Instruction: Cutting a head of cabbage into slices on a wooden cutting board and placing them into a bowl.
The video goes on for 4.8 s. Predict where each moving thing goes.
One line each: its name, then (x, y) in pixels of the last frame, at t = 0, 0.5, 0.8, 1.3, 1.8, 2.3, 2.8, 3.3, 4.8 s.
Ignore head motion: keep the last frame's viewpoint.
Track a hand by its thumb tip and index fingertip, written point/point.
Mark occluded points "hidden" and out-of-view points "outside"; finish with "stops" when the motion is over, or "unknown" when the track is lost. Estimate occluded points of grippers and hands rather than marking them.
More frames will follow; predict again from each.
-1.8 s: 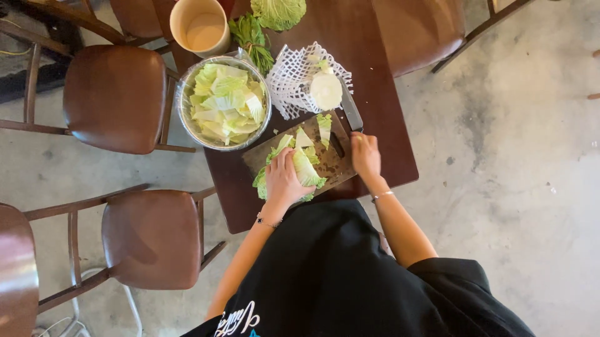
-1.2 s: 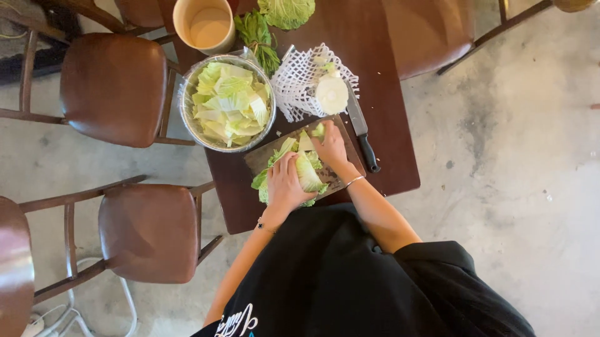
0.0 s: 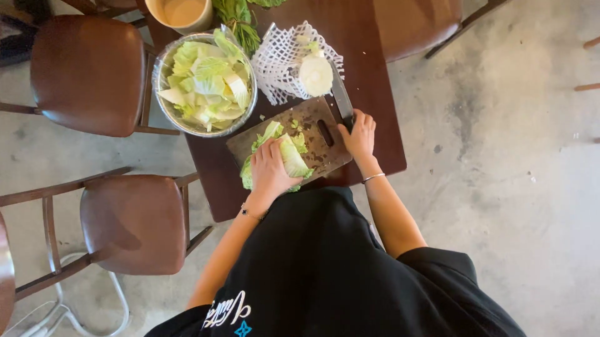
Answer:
black-handled kitchen knife: (344, 105) (348, 128) (308, 130) (304, 130) (304, 128) (306, 128) (311, 123) (295, 147) (289, 153)
left hand: (299, 178)/(278, 139) (300, 176)/(277, 136) (296, 179)/(275, 136) (289, 183)/(263, 128) (265, 133)/(261, 131) (262, 132)/(266, 123) (290, 182)/(270, 130) (288, 176)/(271, 128) (291, 176)/(266, 142)
right hand: (337, 124)/(349, 112) (343, 158)/(348, 157) (294, 171)/(314, 151) (283, 168)/(304, 149) (283, 168)/(304, 150) (285, 167)/(305, 149) (289, 160)/(309, 144) (306, 173)/(313, 157) (299, 173)/(310, 162)

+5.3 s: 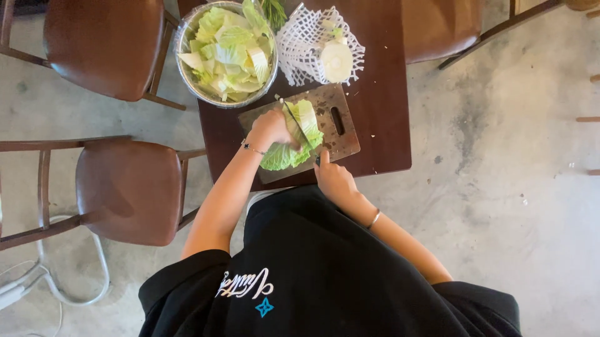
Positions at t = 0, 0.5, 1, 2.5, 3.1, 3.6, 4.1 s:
black-handled kitchen knife: (302, 134) (299, 131) (304, 142) (318, 120) (392, 87) stops
head of napa cabbage: (289, 138) (289, 137) (282, 143) stops
right hand: (314, 166)/(326, 158) (308, 157)/(317, 143) (314, 168)/(324, 163) (319, 149)/(333, 144) (362, 106)/(379, 80) (344, 138)/(359, 101) (354, 127)/(364, 113)

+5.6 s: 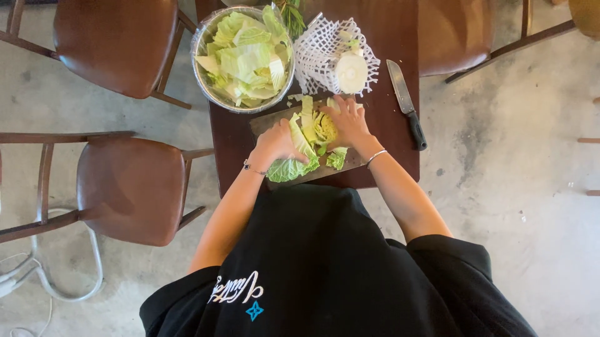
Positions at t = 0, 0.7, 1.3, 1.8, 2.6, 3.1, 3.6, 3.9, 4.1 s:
round cabbage slice: (327, 124) (301, 76) (248, 64) (242, 56) (242, 56) (242, 56) (242, 56) hidden hidden
green cabbage leaf strips: (337, 158) (337, 158) (337, 158) (337, 158) (335, 146) (349, 156) (260, 50) (256, 49) (252, 60)
right hand: (330, 152)/(322, 108) (298, 100)/(303, 57) (239, 99)/(227, 72) (308, 102)/(310, 85) (333, 178)/(324, 145) (350, 163)/(338, 157) (260, 54)/(247, 44) (240, 64)/(240, 39) (232, 77)/(234, 44)

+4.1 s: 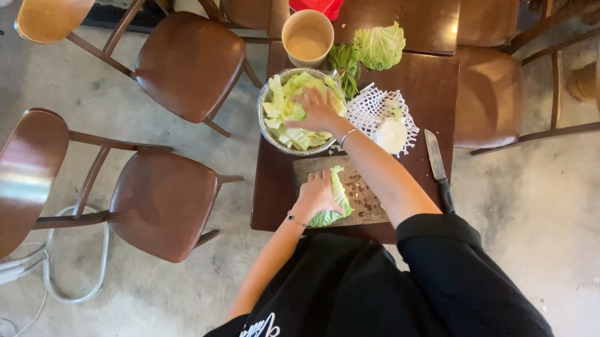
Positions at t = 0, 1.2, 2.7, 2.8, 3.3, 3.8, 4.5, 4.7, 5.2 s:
black-handled kitchen knife: (439, 171) (439, 171) (388, 159) (385, 160) (380, 169) (359, 197) (354, 187) (356, 191) (347, 191)
head of napa cabbage: (329, 199) (329, 199) (351, 185) (349, 187) (346, 186) (347, 187) (344, 185) (345, 184) (340, 184)
left hand: (342, 213)/(326, 174) (341, 213)/(334, 171) (358, 198)/(358, 159) (355, 210)/(359, 160) (349, 206)/(349, 162) (346, 209)/(345, 163) (342, 206)/(338, 166) stops
right hand: (285, 122)/(292, 95) (361, 199)/(340, 204) (363, 186)/(376, 190) (361, 188)/(375, 192) (369, 201)/(379, 202) (358, 227)/(369, 230) (351, 214)/(364, 215) (353, 222)/(366, 222) (347, 205)/(361, 200)

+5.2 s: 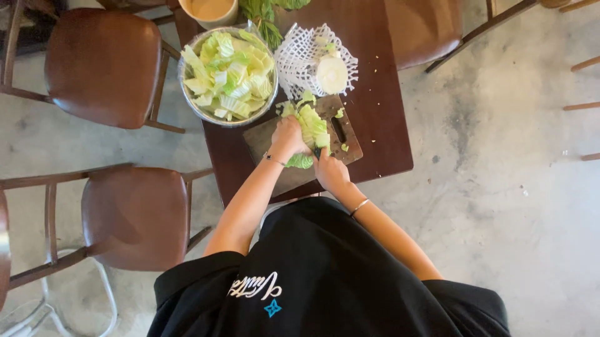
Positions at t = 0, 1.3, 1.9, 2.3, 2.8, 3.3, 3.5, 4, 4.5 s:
black-handled kitchen knife: (309, 142) (308, 149) (317, 150) (310, 144) (311, 142) (333, 133) (371, 80) (356, 83) (356, 83)
head of napa cabbage: (300, 138) (298, 135) (303, 136) (298, 142) (297, 148) (286, 156) stops
round cabbage slice: hidden hidden (350, 132) (350, 132) (350, 132) (350, 132) (350, 132) (323, 123) (313, 126)
left hand: (311, 155)/(290, 121) (313, 153)/(284, 119) (315, 156)/(291, 124) (313, 155)/(285, 125) (311, 161)/(285, 129) (293, 174)/(268, 137) (292, 175)/(271, 138) stops
right hand: (313, 156)/(327, 147) (313, 161)/(323, 161) (318, 166)/(329, 156) (321, 170)/(331, 164) (324, 168)/(333, 162) (337, 150)/(345, 142) (368, 105)/(381, 101) (313, 159)/(329, 105) (320, 146)/(329, 113)

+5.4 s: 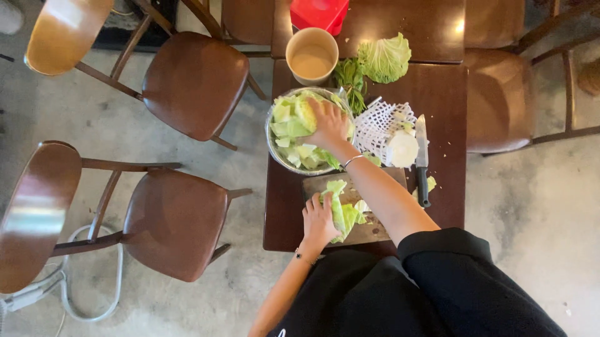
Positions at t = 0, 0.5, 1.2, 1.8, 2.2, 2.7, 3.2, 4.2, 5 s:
round cabbage slice: (310, 115) (318, 101) (323, 109) stops
green cabbage leaf scrap: (372, 161) (372, 161) (372, 161) (372, 161) (372, 161) (365, 153) (387, 188) hidden hidden
curled pale cabbage piece: (427, 186) (427, 186) (427, 186) (427, 186) (427, 186) (427, 186) (427, 186) (410, 188) (362, 133)
right hand: (296, 145)/(309, 97) (310, 151)/(297, 88) (271, 127)/(278, 112) (327, 161)/(324, 154) (308, 156)/(310, 151) (351, 159)/(363, 149) (395, 182)/(394, 174) (409, 207)/(420, 187) (365, 146)/(367, 139)

